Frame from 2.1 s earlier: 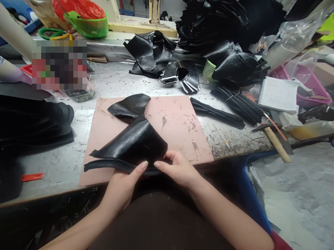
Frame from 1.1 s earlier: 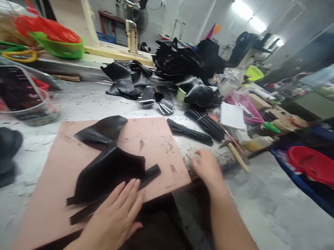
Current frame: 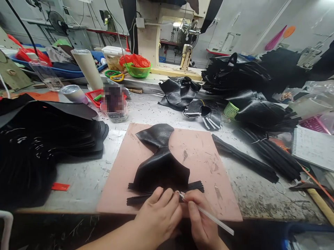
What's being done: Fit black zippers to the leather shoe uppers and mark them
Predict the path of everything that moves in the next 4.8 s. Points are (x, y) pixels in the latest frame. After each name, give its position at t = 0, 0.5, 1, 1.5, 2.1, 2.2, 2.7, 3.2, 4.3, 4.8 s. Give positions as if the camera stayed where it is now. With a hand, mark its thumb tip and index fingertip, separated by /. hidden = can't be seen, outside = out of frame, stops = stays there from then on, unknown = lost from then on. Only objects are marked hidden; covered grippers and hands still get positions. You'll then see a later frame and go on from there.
glossy black leather shoe upper: (161, 161) (161, 161) (161, 161) (161, 161) (161, 161) (161, 161) (161, 161) (161, 161) (159, 170) (157, 163)
black zipper strip: (166, 195) (166, 195) (163, 193) (167, 194) (166, 193) (166, 193) (166, 193) (167, 193) (153, 218) (149, 198)
white marking pen: (206, 213) (204, 226) (208, 213) (201, 209) (200, 208) (200, 208) (200, 209) (201, 209) (230, 189) (230, 189)
left hand: (185, 225)/(179, 205) (177, 215)/(176, 209) (173, 211)/(175, 209) (174, 210)/(176, 209) (174, 208)/(176, 208) (174, 208)/(176, 208) (174, 208)/(177, 208) (174, 208)/(176, 208) (123, 167)/(126, 171) (147, 189)/(144, 176)
right hand: (192, 203)/(185, 202) (191, 211)/(181, 211) (195, 203)/(187, 204) (186, 196)/(181, 201) (186, 196)/(181, 201) (186, 196)/(181, 201) (186, 197)/(181, 202) (186, 197)/(181, 201) outside/(178, 244) (165, 201)/(156, 204)

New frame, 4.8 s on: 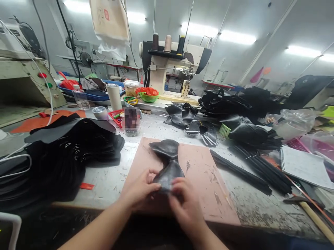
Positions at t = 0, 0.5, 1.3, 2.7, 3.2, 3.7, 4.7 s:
glossy black leather shoe upper: (169, 165) (171, 198) (166, 193) (198, 240) (199, 241) (198, 239) (196, 230)
black zipper strip: (165, 189) (196, 201) (134, 143) (182, 178) (181, 179) (181, 178) (188, 178)
left hand: (162, 184)/(158, 176) (162, 212)/(162, 201) (124, 141)/(122, 138) (178, 203)/(181, 196) (177, 203)/(181, 196) (183, 205)/(183, 199) (181, 207)/(181, 210)
right hand: (178, 188)/(172, 187) (196, 200)/(193, 201) (153, 160)/(151, 161) (184, 206)/(186, 213) (185, 205)/(187, 212) (185, 205)/(189, 214) (192, 202)/(196, 208)

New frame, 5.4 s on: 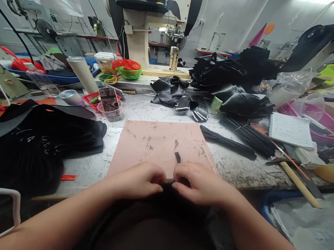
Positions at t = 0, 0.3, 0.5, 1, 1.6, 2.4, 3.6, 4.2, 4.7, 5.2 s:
glossy black leather shoe upper: (167, 203) (173, 202) (174, 202) (174, 201) (182, 197) (187, 195) (187, 191) (186, 190) (184, 188) (184, 188)
black zipper strip: (177, 161) (175, 177) (175, 177) (173, 175) (178, 172) (184, 169) (187, 164) (188, 163) (185, 163) (185, 163)
left hand: (160, 190)/(163, 191) (164, 186)/(164, 190) (164, 186)/(165, 192) (166, 181)/(168, 188) (176, 179)/(171, 182) (180, 177)/(177, 180) (185, 171)/(180, 173) (186, 167)/(182, 173) (182, 165)/(184, 173) (180, 167)/(183, 171)
right hand: (177, 184)/(180, 186) (180, 182)/(179, 181) (179, 180)/(180, 181) (176, 178)/(178, 181) (184, 173)/(184, 179) (192, 172)/(201, 180) (190, 171)/(190, 176) (189, 171)/(193, 175) (189, 167)/(191, 171) (191, 168)/(194, 172)

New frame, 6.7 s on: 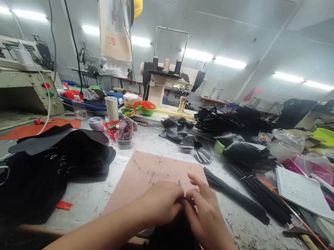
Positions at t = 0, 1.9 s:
left hand: (179, 206)/(182, 209) (55, 143)/(61, 137)
right hand: (187, 199)/(184, 202) (183, 183)/(184, 175)

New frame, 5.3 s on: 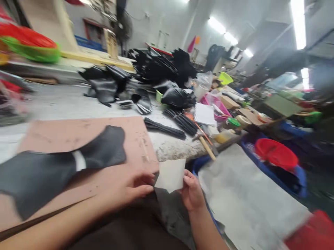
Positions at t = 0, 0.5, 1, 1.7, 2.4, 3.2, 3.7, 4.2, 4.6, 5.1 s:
black leather shoe upper with white seam tape: (73, 165) (73, 165) (73, 165) (73, 165) (73, 165) (73, 165) (73, 165) (73, 165) (73, 165) (58, 166)
white reinforcement patch: (171, 174) (97, 185) (136, 138) (92, 129) (103, 132) (98, 130) (102, 134) (103, 135) (102, 136) (98, 138)
white reinforcement patch: hidden hidden (58, 119) (60, 137) stops
left hand: (152, 186)/(150, 183) (87, 190)/(96, 195) (27, 132)/(44, 132) (90, 131)/(86, 137) (97, 136)/(92, 134) (96, 130)/(87, 132) (95, 140)/(90, 139) (96, 141)/(92, 139) (90, 141)/(96, 141) (32, 175)/(40, 168)
right hand: (182, 175)/(179, 178) (109, 186)/(110, 196) (146, 133)/(151, 136) (106, 134)/(117, 135) (116, 140)/(111, 137) (115, 136)/(118, 138) (116, 135)/(112, 136) (118, 137)/(113, 138) (117, 140)/(112, 135) (94, 133)/(95, 132)

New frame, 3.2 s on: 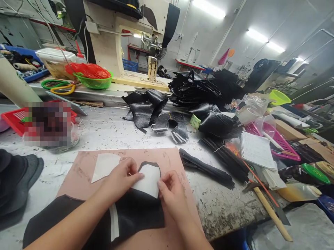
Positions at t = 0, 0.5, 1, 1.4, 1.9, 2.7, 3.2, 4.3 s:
black leather shoe upper with white seam tape: (115, 219) (115, 219) (115, 219) (115, 219) (106, 232) outside stops
white reinforcement patch: (148, 180) (148, 177) (148, 177) (146, 177) (143, 183) (136, 197) stops
white reinforcement patch: (105, 167) (105, 167) (105, 167) (105, 167) (105, 167) outside outside outside
left hand: (143, 173)/(133, 173) (136, 177)/(132, 176) (137, 177)/(134, 176) (132, 179)/(136, 177) (80, 236)/(88, 224) outside outside outside
right hand: (160, 181)/(163, 182) (159, 175)/(154, 175) (159, 176)/(154, 176) (158, 178)/(152, 169) (137, 170)/(137, 166) outside outside outside

